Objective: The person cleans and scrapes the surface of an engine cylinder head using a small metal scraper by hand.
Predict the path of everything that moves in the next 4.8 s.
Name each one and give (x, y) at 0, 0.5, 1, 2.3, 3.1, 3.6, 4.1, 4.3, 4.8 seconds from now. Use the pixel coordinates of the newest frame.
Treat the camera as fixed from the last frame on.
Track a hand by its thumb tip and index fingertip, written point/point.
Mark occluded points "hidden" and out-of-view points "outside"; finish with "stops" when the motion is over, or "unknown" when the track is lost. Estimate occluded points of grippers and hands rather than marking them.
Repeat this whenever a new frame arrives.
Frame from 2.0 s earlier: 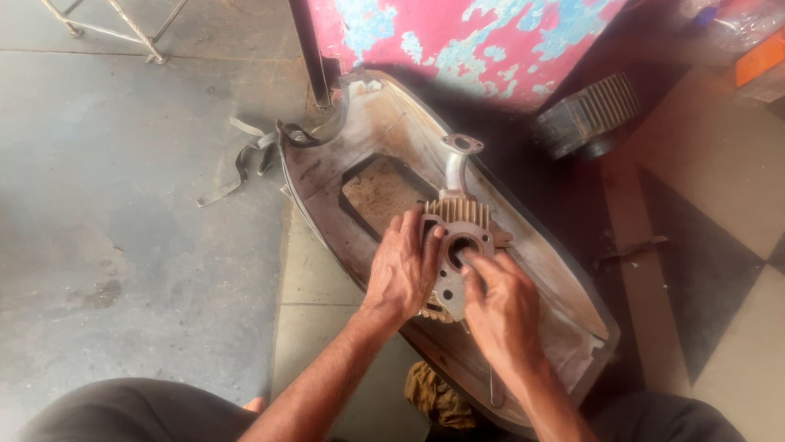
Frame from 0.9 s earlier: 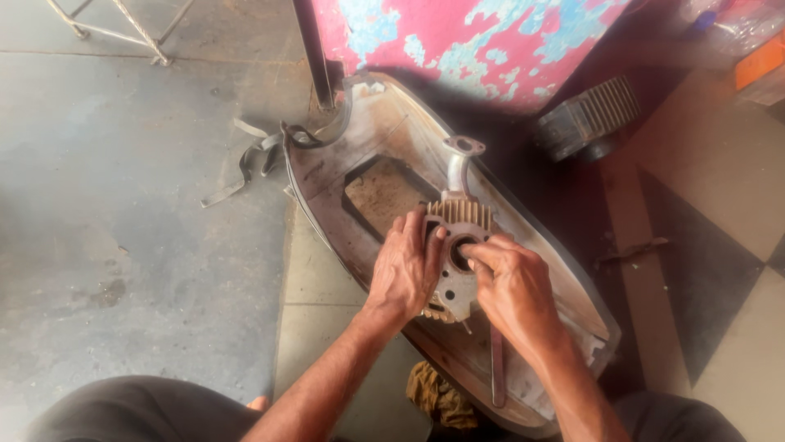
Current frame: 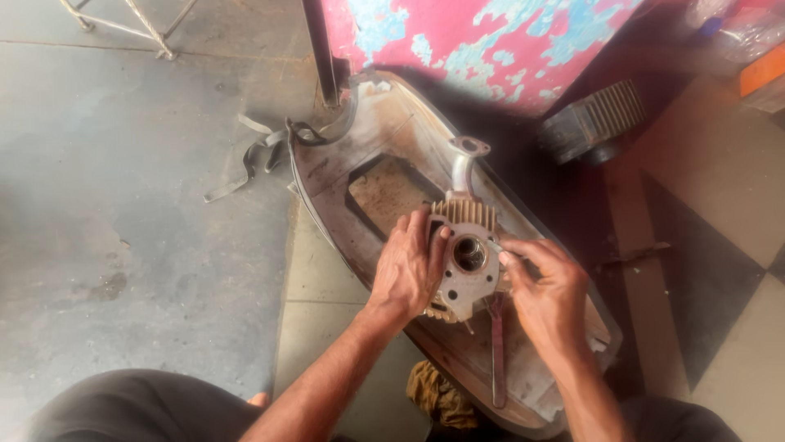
small metal scraper: (498, 249) (485, 253) (488, 247) (497, 253) (481, 256) (472, 259) (471, 251) (477, 254) (467, 270)
right hand: (501, 261)/(498, 247) (489, 253)/(481, 242) (494, 251)/(486, 239) (493, 258)/(485, 247) (489, 260)/(479, 249) (475, 263)/(471, 254) (477, 261)/(472, 251) (486, 260)/(481, 251) (471, 284)/(471, 266)

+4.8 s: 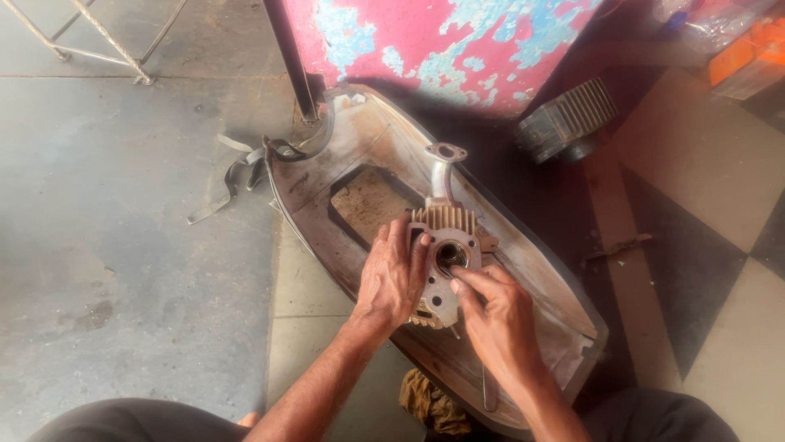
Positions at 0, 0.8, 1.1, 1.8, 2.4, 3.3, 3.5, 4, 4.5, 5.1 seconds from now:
small metal scraper: (451, 275) (443, 266) (444, 265) (443, 267) (443, 269) (443, 257) (442, 263) (440, 267) (442, 259) (440, 270)
right hand: (456, 288)/(455, 271) (448, 280)/(446, 265) (450, 279)/(448, 264) (450, 280)/(447, 264) (450, 287)/(447, 268) (447, 277)/(443, 260) (442, 279)/(437, 260) (446, 282)/(440, 264) stops

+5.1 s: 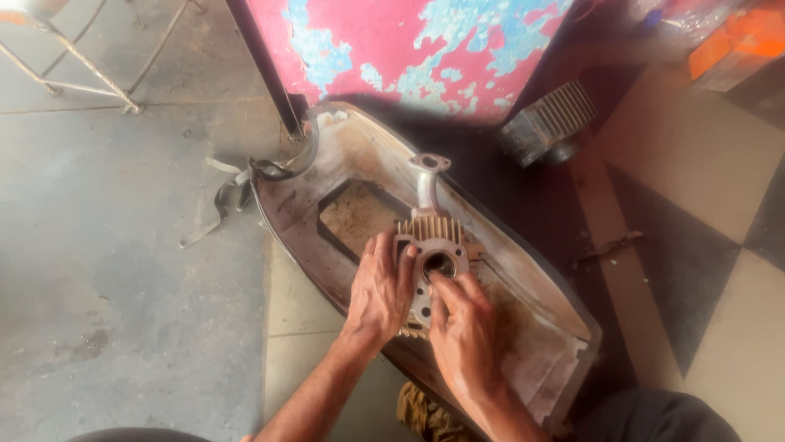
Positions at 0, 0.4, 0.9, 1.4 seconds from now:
small metal scraper: (429, 279) (467, 264) (449, 261) (445, 263)
right hand: (436, 293)/(430, 275) (465, 268)/(462, 256) (451, 264)/(448, 255) (444, 263)/(438, 257)

